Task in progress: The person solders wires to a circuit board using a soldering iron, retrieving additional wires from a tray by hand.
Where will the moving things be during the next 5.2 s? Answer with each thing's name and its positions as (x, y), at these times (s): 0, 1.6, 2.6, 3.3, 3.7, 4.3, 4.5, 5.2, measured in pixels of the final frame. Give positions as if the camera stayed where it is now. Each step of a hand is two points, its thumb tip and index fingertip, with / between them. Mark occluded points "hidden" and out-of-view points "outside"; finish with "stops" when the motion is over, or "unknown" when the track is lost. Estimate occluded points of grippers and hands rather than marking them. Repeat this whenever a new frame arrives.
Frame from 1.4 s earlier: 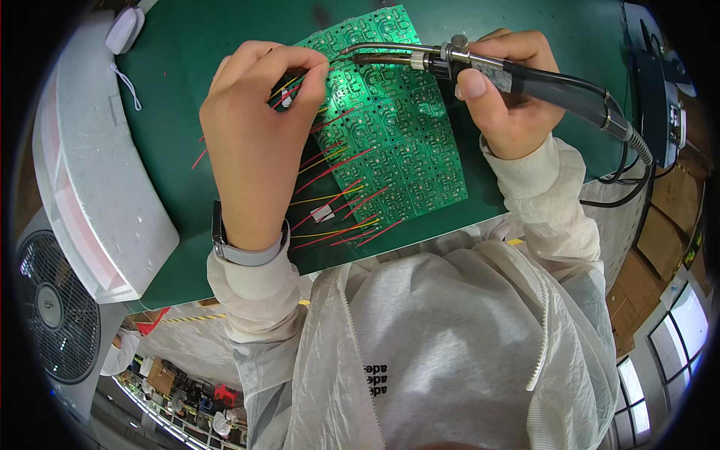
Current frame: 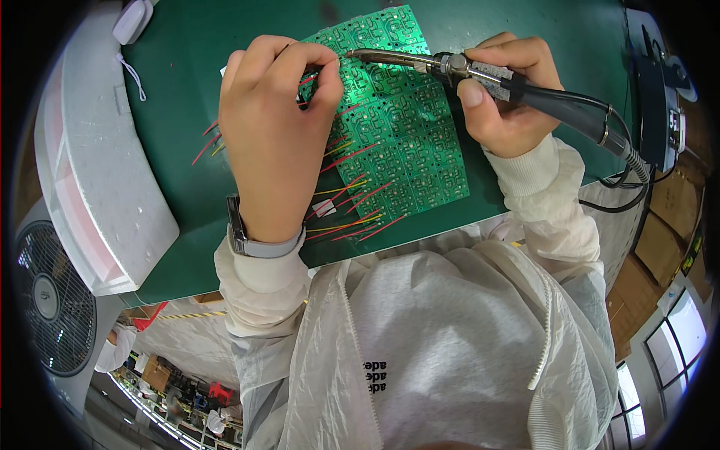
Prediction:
soldering iron: (495, 80) (510, 113) (500, 117) (491, 120) (488, 119) (492, 124) (536, 103) (576, 69)
green circuit board panel: (385, 126) (385, 126) (385, 126) (385, 126) (385, 126) (385, 126) (385, 126) (383, 84)
short black wire: (317, 70) (265, 97) stops
short black wire: hidden (349, 91) (348, 100) (346, 101) (344, 102) (343, 102) (343, 104) (288, 80)
left hand: (324, 67)/(322, 61) (332, 117)/(329, 106) (339, 108)/(334, 101) (335, 112)/(332, 105) (331, 112)/(331, 105) (329, 112)/(331, 104) (333, 112)/(336, 105) (432, 181)/(420, 105)
right hand: (458, 82)/(484, 52) (490, 119)/(510, 91) (469, 123)/(490, 95) (458, 130)/(482, 98) (450, 131)/(475, 95) (455, 133)/(479, 95) (525, 107)/(538, 72) (554, 61)/(574, 48)

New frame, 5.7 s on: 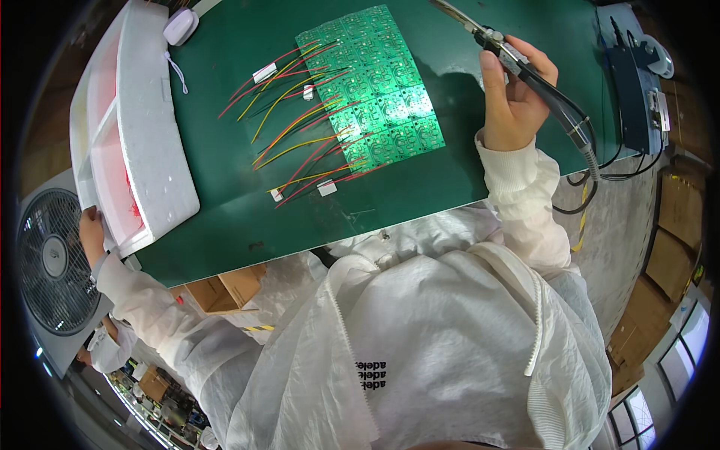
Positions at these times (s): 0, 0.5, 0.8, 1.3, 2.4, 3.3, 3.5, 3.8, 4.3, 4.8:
soldering iron: (520, 64) (513, 62) (507, 80) (493, 97) (478, 105) (472, 110) (471, 115) (472, 114) (471, 114) (482, 109)
left hand: (95, 208)/(95, 204) (93, 196)/(93, 197) (112, 183)/(112, 174) (343, 112)/(345, 99) (352, 112)/(348, 104) (354, 114)/(353, 103) stops
right hand: (486, 57)/(514, 40) (479, 59)/(505, 41) (477, 79)/(506, 58) (466, 105)/(487, 79) (454, 113)/(472, 89) (444, 123)/(466, 91) (443, 126)/(466, 94) (448, 124)/(467, 95) (447, 125)/(468, 96) (456, 116)/(482, 88)

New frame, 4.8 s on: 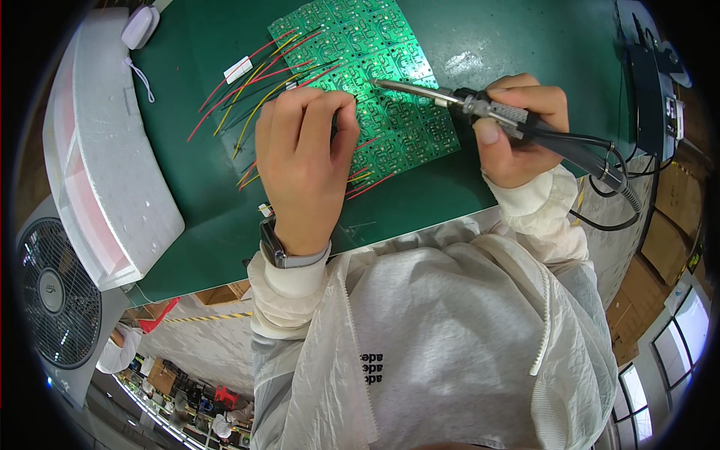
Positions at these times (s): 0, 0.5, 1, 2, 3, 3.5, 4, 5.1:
soldering iron: (504, 117) (518, 88) (519, 87) (522, 93) (526, 94) (518, 96) (523, 140) (499, 139)
short black wire: (354, 98) (310, 124) (310, 124) (310, 124) hidden hidden hidden hidden
short black wire: hidden hidden hidden (256, 119) (274, 133) (287, 138) (339, 146) (339, 145)
left hand: (343, 107)/(345, 98) (67, 254)/(63, 251) (88, 227)/(88, 221) (248, 157)/(237, 124) (272, 123)/(259, 81) (302, 154)/(286, 126) (355, 142)/(352, 139) (355, 143)/(352, 136)
right hand: (471, 122)/(506, 92) (481, 89)/(522, 63) (483, 92)/(520, 64) (491, 97)/(522, 71) (497, 96)/(525, 72) (496, 98)/(521, 75) (497, 146)/(522, 116) (474, 147)/(493, 119)

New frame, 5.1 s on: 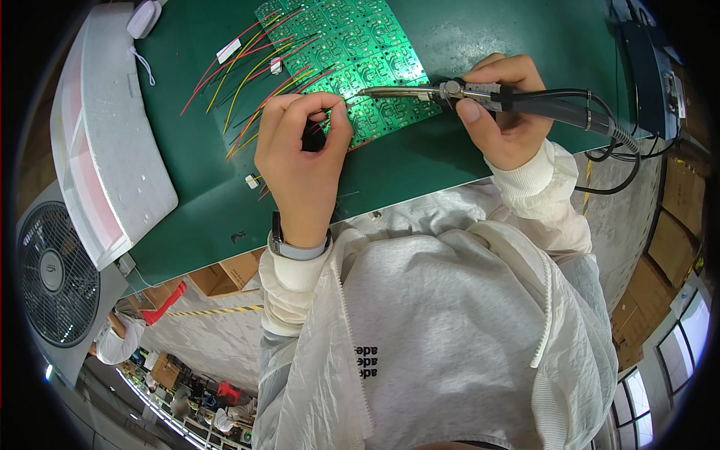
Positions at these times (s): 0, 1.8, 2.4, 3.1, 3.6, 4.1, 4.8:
soldering iron: (481, 97) hidden (512, 89) (525, 71) (516, 68) (509, 69) (504, 64)
short black wire: (325, 116) (330, 117) (332, 116) (274, 109) stops
left hand: (338, 111)/(333, 102) (345, 112)/(340, 103) (347, 112)/(341, 101) (169, 146)/(125, 126) (99, 214)/(100, 209) (84, 211)/(85, 209) (66, 233)/(66, 224)

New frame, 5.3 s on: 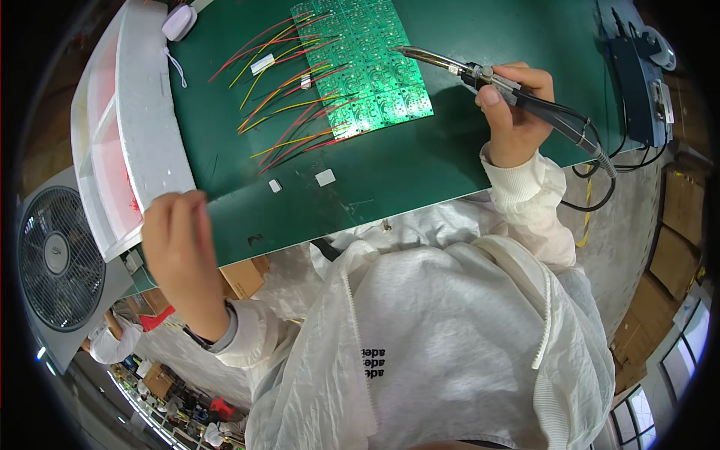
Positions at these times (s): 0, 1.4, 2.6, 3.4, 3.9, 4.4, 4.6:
soldering iron: (504, 87) (497, 113) (484, 120) (483, 131) (485, 127) (483, 131) (493, 128)
short black wire: (210, 187) (366, 127) stops
left hand: (200, 203)/(197, 197) (354, 134)/(356, 125) (356, 129)/(356, 125) stops
right hand: (479, 91)/(499, 70) (481, 119)/(493, 96) (465, 127)/(476, 100) (463, 138)/(478, 109) stops

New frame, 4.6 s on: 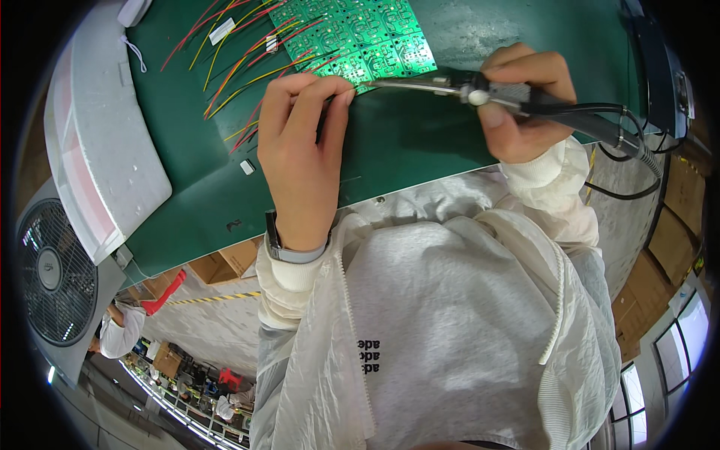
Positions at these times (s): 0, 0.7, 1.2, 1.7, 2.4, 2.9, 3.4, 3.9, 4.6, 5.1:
soldering iron: (509, 97) (497, 90) (493, 91) (492, 97) (542, 58) (529, 54) (526, 51) (523, 40) (523, 32) (520, 21)
short black wire: (354, 89) (353, 89) (354, 89) (355, 89) (336, 95) (289, 139) (289, 139) (289, 139) hidden hidden
left hand: (339, 95)/(337, 88) (342, 98)/(338, 88) (338, 95)/(336, 88) (344, 99)/(341, 91) (342, 99)/(338, 91) (57, 134)/(55, 124) (78, 127)/(81, 126) (74, 123)/(76, 125) (69, 121)/(71, 121) (70, 119)/(72, 121)
right hand: (473, 104)/(495, 68) (470, 98)/(490, 67) (466, 101)/(488, 69) (463, 108)/(487, 73) (520, 56)/(542, 38) (502, 56)/(529, 37) (499, 46)/(524, 30) (494, 30)/(513, 18) (493, 18)/(506, 9) (498, 15)/(506, 0)

